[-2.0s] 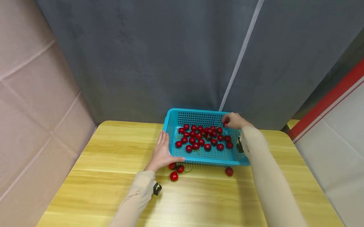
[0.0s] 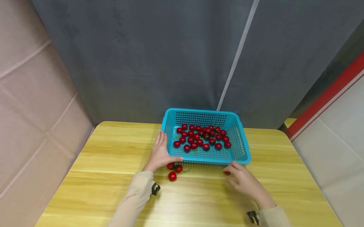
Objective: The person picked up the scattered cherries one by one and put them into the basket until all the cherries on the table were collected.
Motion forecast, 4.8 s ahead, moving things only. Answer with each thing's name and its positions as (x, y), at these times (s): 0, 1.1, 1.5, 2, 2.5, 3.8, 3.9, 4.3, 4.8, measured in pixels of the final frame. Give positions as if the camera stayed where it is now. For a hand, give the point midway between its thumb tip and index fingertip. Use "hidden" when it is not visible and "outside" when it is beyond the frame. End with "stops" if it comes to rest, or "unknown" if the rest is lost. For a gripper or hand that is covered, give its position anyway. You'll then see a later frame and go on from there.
red cherry: (227, 172) (229, 180) (232, 182) (236, 163) (228, 129) (224, 133) stops
right hand: (224, 177) (226, 182) (229, 186) (232, 167) (225, 134) (223, 129) (227, 133) (241, 140) (243, 140)

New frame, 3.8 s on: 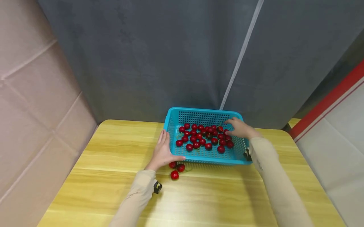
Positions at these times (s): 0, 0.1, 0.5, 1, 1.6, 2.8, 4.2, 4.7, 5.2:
red cherry: (175, 175) (175, 175) (175, 175) (175, 175) (174, 175) (172, 181) (183, 129) (185, 123) (184, 128)
left hand: (176, 145) (176, 145) (176, 144) (154, 139) (175, 175) (175, 184) (185, 129) (185, 123) (185, 125)
right hand: (226, 129) (230, 133) (244, 140) stops

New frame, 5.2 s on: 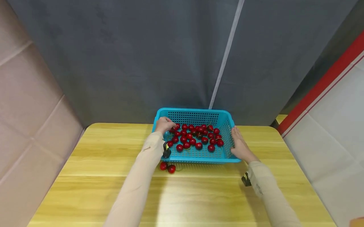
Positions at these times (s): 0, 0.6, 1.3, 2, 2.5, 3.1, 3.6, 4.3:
red cherry: (172, 169) (172, 169) (172, 169) (172, 169) (175, 171) (176, 172) (174, 141) (177, 126)
left hand: (174, 125) (177, 124) (170, 161) (174, 173) (175, 174) (178, 174) (176, 142) (178, 127)

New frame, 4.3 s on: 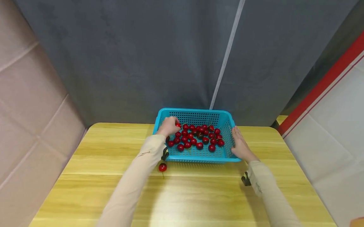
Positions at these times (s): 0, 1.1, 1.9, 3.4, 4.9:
red cherry: (178, 125) (174, 128) (173, 132) stops
red cherry: (163, 167) (163, 167) (163, 167) (169, 172) (176, 120)
left hand: (179, 126) (177, 128) (167, 170) (170, 174) (176, 121)

